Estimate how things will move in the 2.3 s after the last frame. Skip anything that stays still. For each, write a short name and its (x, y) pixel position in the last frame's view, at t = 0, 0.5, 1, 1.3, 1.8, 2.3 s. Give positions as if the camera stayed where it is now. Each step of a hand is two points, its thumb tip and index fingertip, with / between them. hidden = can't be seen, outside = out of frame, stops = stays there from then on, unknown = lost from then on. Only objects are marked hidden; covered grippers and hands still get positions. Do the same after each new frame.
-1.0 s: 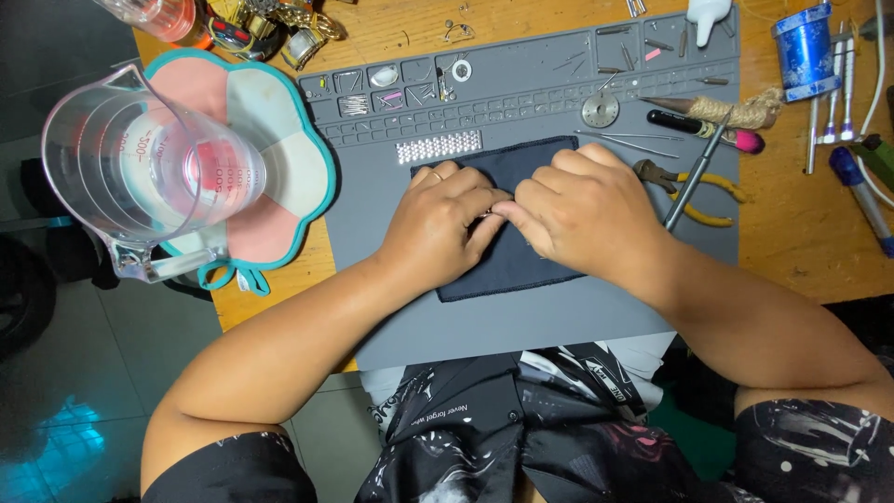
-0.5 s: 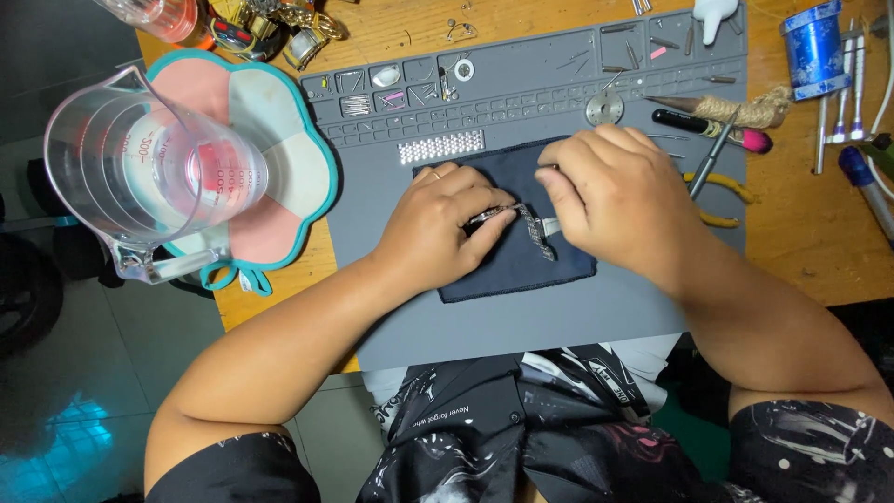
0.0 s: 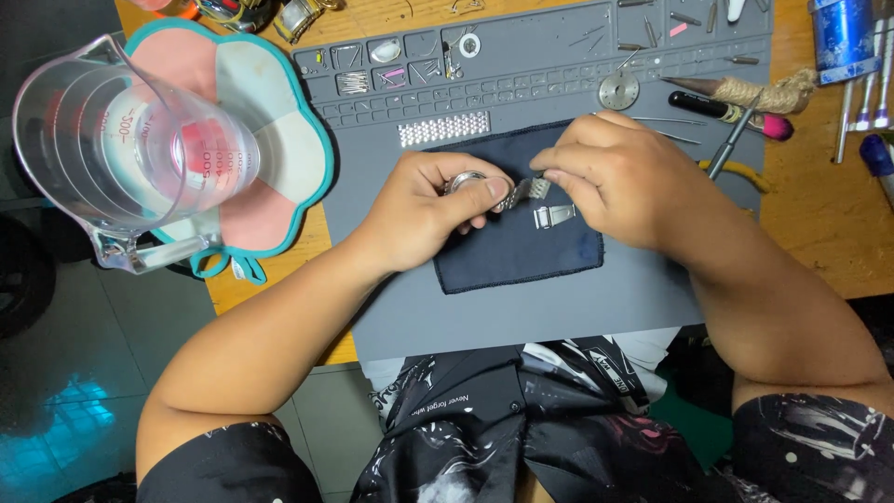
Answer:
silver watch with metal link band: (492, 190) (462, 169) (468, 165) (473, 171) (475, 169) (486, 187)
left hand: (502, 185)/(512, 188) (470, 155)/(484, 165) (479, 159)/(490, 169) (486, 167)/(495, 177) (480, 160)/(499, 179) (493, 190)/(507, 183)
right hand: (549, 165)/(539, 164) (498, 207)/(506, 194) (508, 198)/(513, 205) (597, 116)/(609, 114) (610, 35)/(613, 24) (512, 210)/(509, 181)

